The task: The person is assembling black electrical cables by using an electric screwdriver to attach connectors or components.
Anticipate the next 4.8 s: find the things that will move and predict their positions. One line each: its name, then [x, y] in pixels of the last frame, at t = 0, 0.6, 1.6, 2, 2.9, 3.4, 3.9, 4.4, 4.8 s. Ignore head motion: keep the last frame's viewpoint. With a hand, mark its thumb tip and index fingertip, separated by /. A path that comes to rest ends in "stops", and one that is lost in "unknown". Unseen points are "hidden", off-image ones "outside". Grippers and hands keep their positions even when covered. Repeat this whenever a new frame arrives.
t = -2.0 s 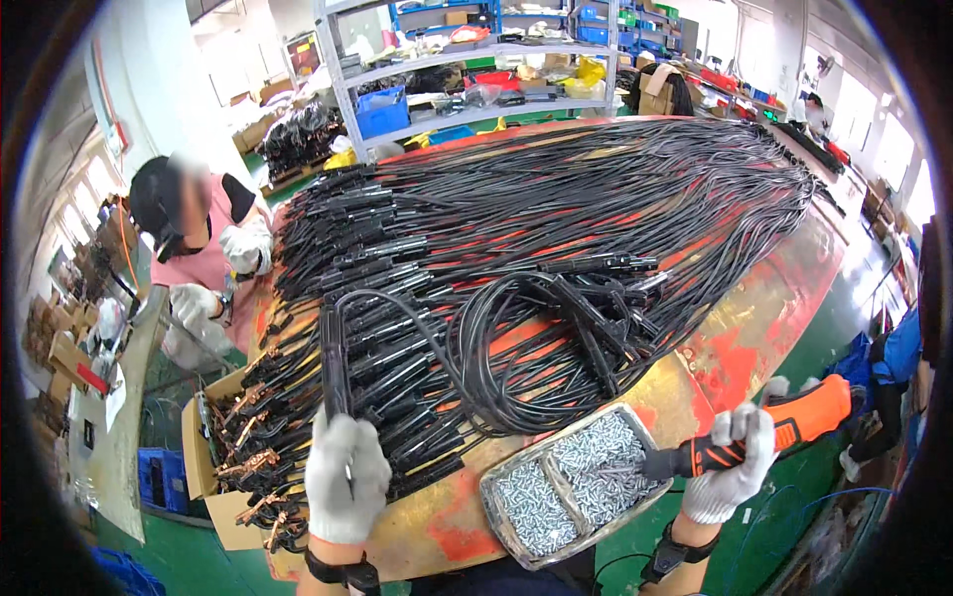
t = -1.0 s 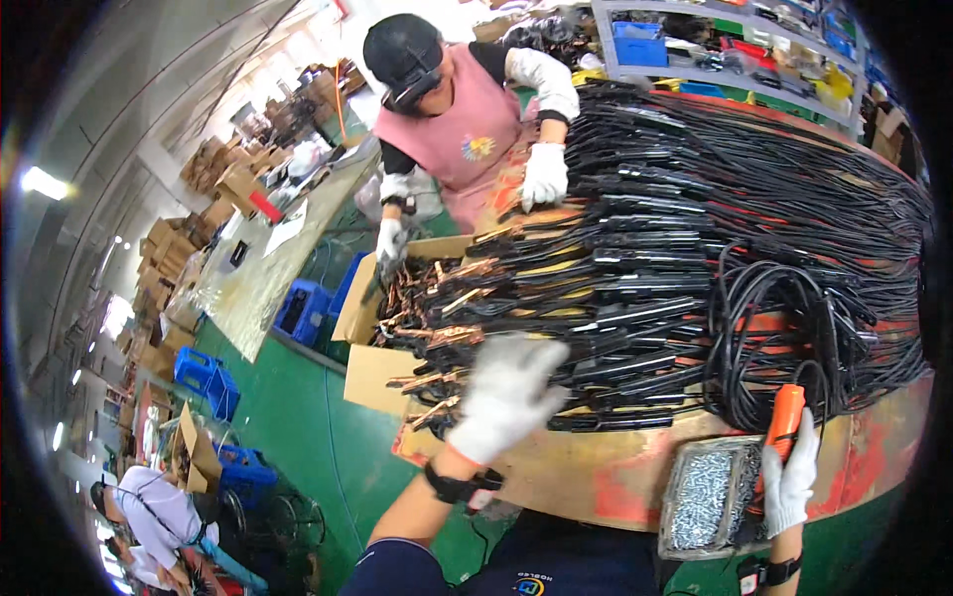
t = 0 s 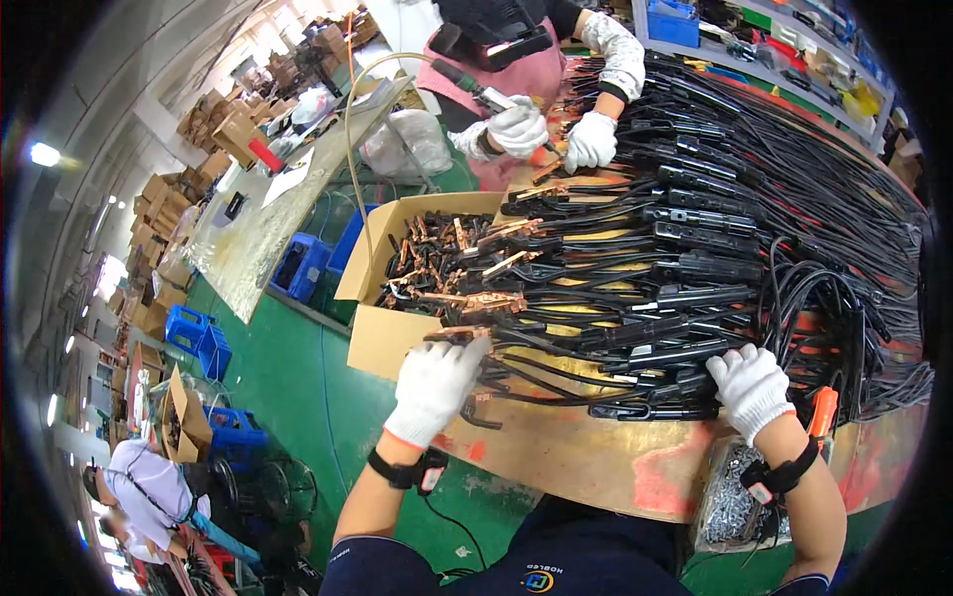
orange electric screwdriver: [819, 422] [819, 422] hidden hidden [803, 441] [858, 503] [831, 526] [821, 520] [845, 517]
black cable with electrode holder: [652, 410] [575, 421] [782, 395] [815, 412] [744, 359] [730, 363] [744, 358] [748, 362] [749, 377]
left hand: [472, 368]/[479, 352] [452, 429]/[457, 409] [778, 400]/[769, 404] [818, 406]/[842, 380] [755, 420]/[748, 401] [754, 433]/[746, 409] [772, 427]/[752, 403] [772, 426]/[754, 401] [760, 414]/[757, 426]
right hand: [724, 385]/[721, 365] [642, 401]/[627, 390] [868, 311]/[851, 281] [896, 322]/[890, 316] [782, 471]/[818, 442] unknown

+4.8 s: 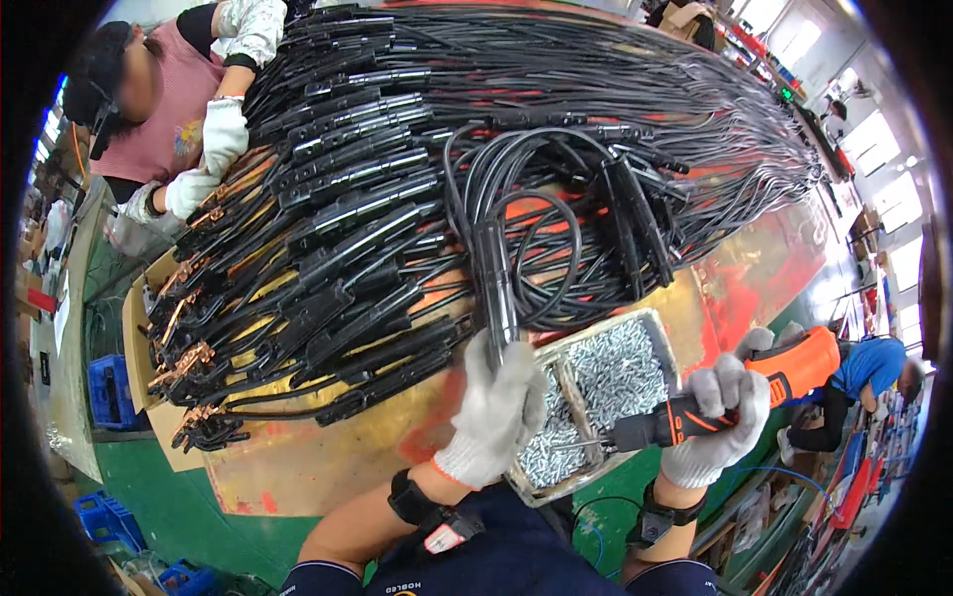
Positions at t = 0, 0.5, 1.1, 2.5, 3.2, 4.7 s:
orange electric screwdriver: [730, 395] [692, 350] [741, 395] [747, 399] [785, 383] [749, 370]
black cable with electrode holder: [496, 295] [499, 306] [505, 305] [496, 290] [501, 302] [515, 304]
left hand: [510, 341]/[524, 351] [468, 338]/[515, 353] [469, 336]/[518, 340] [498, 338]/[518, 362] [548, 372]/[509, 340] [556, 377]/[511, 332]
right hand: [748, 381]/[761, 332] [723, 311]/[720, 294] [742, 381]/[776, 314] [724, 370]/[766, 336] [791, 362]/[794, 346] [715, 337]/[755, 295]

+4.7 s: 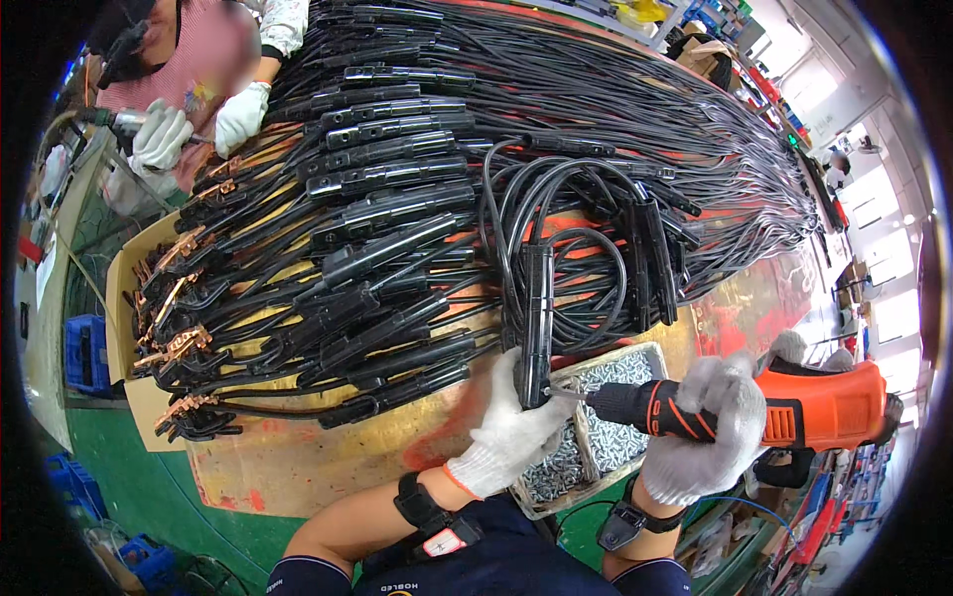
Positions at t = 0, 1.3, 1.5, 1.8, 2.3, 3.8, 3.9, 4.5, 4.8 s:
orange electric screwdriver: [744, 408] [769, 429] [753, 418] [710, 381] [629, 357] [681, 415] [681, 415] hidden hidden
black cable with electrode holder: [536, 325] [315, 218] [568, 138] [662, 188] stops
black cable with electrode holder: [395, 396] [395, 396] [395, 396] [395, 396] [395, 396] [356, 342] [385, 322] [609, 360] [588, 360]
left hand: [570, 399]/[526, 351] [441, 294]/[414, 284] [644, 223]/[590, 162] [629, 333]/[611, 256] [279, 455]/[259, 410] [287, 391]/[372, 378] [314, 392]/[400, 377] [616, 376]/[643, 290] [596, 347]/[621, 282]
right hand: [734, 381]/[765, 348] [795, 423]/[805, 394] [775, 407]/[782, 382] [714, 386]/[744, 361] [633, 377]/[655, 326] [382, 363]/[366, 318] [425, 358]/[447, 279] [704, 212]/[681, 190] [681, 204]/[660, 187]

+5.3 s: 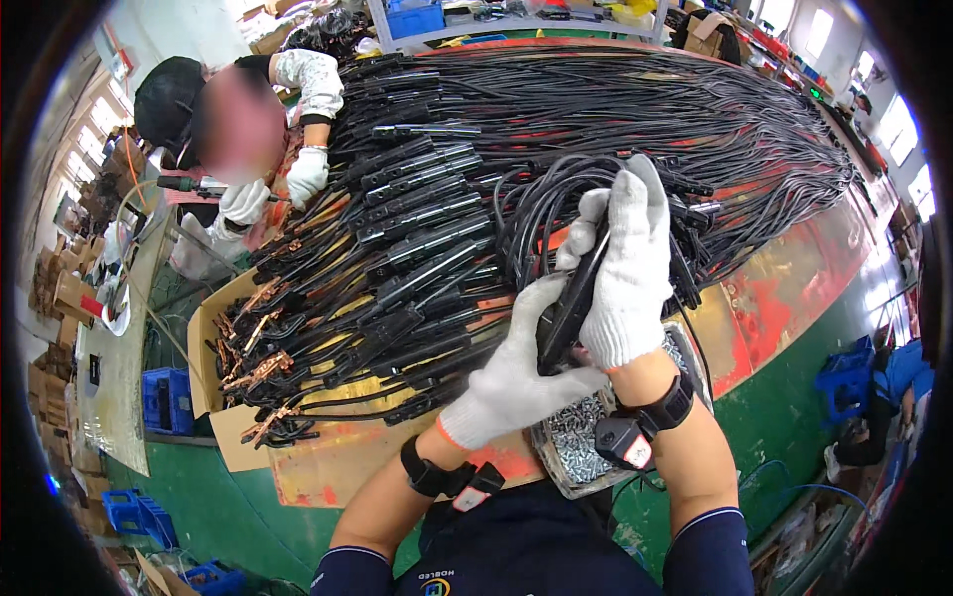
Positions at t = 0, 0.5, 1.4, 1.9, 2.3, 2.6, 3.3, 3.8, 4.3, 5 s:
orange electric screwdriver: hidden [640, 348] [732, 397] [723, 438] [718, 437] [746, 411] [715, 365] [742, 414] [729, 378] [784, 403]
black cable with electrode holder: [573, 298] [547, 301] [557, 302] [561, 303] [565, 305] [565, 314] [568, 316] [574, 316] [571, 321] [556, 313]
left hand: [587, 355]/[565, 283] [574, 360]/[557, 337] [578, 359]/[564, 342] [587, 363]/[561, 335] [589, 359]/[560, 330] [592, 362]/[565, 336] [518, 337]/[569, 341] [539, 337]/[569, 334] [552, 349]/[569, 350] [581, 360]/[567, 347]
right hand: [615, 179]/[620, 160] [635, 385]/[663, 334] [764, 378]/[761, 317] [707, 423]/[774, 371] [691, 423]/[761, 365] [770, 387]/[792, 342] [740, 336]/[754, 317] [749, 413]/[788, 340] [665, 348]/[693, 331] [774, 369]/[830, 347]

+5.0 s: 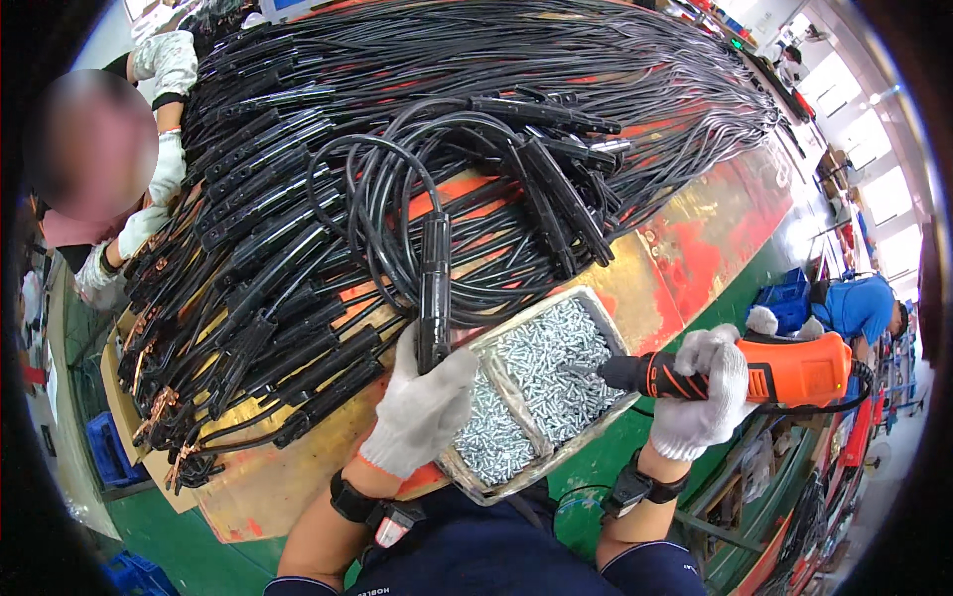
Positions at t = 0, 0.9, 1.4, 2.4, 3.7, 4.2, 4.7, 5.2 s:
orange electric screwdriver: [730, 372] [741, 353] [652, 315] [656, 335] [624, 358] [610, 334] [605, 297] [752, 350]
left hand: [466, 351]/[450, 333] [483, 364]/[444, 328] [488, 365]/[459, 326] [493, 367]/[460, 327] [494, 362]/[455, 323] [494, 360]/[459, 323] [489, 363]/[464, 327] [473, 371]/[442, 330]
right hand: [719, 348]/[786, 312] [755, 324]/[774, 294] [700, 275]/[704, 254] [676, 313]/[674, 308] [653, 337]/[652, 262] [628, 280]/[650, 239] [576, 270]/[674, 194] [688, 323]/[731, 236]

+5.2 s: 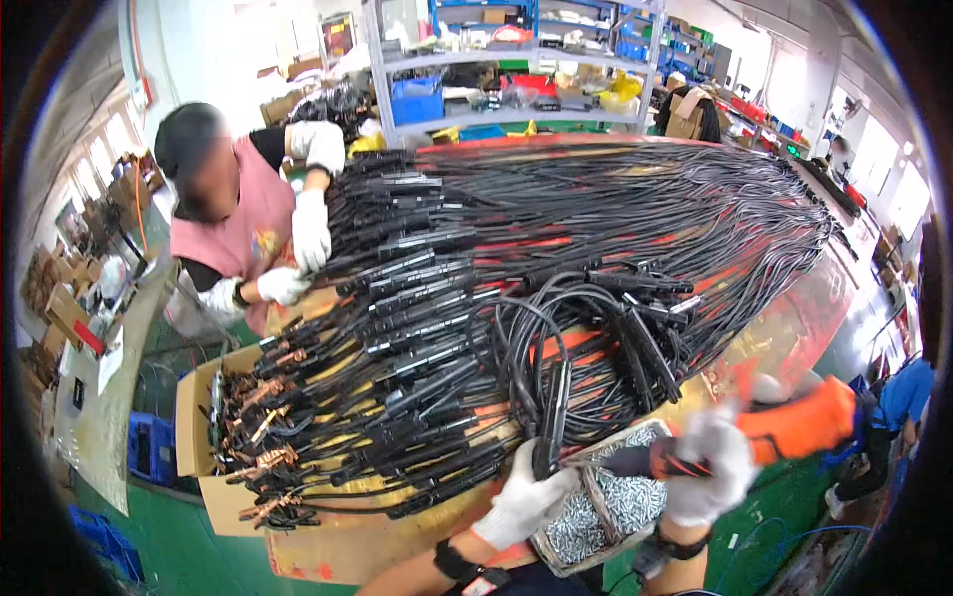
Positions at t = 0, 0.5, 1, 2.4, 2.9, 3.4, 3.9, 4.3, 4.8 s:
orange electric screwdriver: [752, 440] [776, 458] [644, 434] stops
black cable with electrode holder: [551, 417] [660, 355] hidden hidden hidden hidden hidden hidden hidden
left hand: [576, 471]/[553, 443] [669, 329]/[645, 306] [477, 494]/[470, 454] [382, 384]/[379, 357] [415, 400]/[404, 372] [413, 399]/[406, 374] [268, 464]/[265, 449] [306, 530]/[302, 520] [290, 533]/[284, 522]
right hand: [717, 429]/[750, 375] [789, 441]/[809, 413] [641, 451]/[661, 397] [381, 571]/[391, 553] [381, 575]/[397, 567] [382, 574]/[408, 574] [470, 511]/[459, 472] [494, 476]/[475, 451] [493, 473]/[474, 445]

